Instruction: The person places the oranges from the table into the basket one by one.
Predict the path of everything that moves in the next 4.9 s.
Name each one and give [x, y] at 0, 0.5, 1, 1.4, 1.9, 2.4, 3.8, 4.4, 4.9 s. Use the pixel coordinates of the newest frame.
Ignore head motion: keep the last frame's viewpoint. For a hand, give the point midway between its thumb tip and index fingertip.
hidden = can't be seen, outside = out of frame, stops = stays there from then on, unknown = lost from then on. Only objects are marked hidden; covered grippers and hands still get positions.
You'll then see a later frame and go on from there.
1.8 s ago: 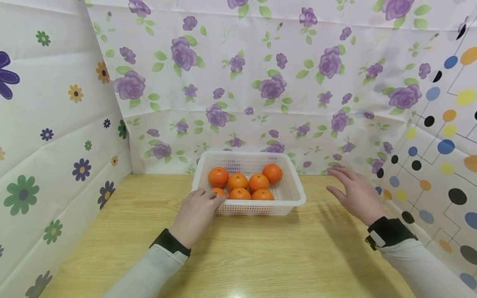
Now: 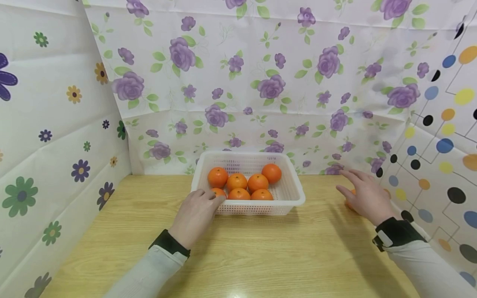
right hand: [333, 179] [338, 179] [342, 178] [344, 179] [344, 181] [343, 183] [340, 190] stops

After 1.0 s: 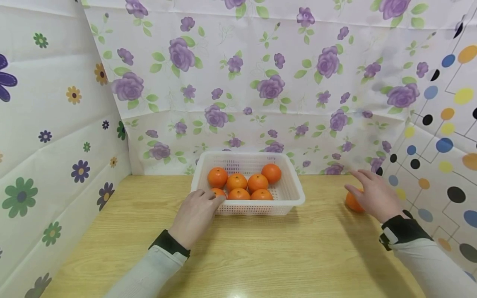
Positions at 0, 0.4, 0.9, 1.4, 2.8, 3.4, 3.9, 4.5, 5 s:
right hand: [341, 178] [343, 179] [343, 181] [343, 183] [340, 190] [341, 192] [342, 193] stops

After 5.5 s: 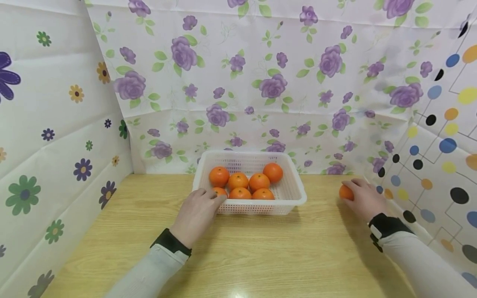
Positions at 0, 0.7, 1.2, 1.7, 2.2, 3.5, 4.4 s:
orange: [350, 193] [335, 184] [324, 180] [313, 175] [301, 174] [280, 178] [278, 184]
right hand: [337, 191] [323, 182] [313, 178] [303, 174] [292, 173] [271, 180] [276, 182]

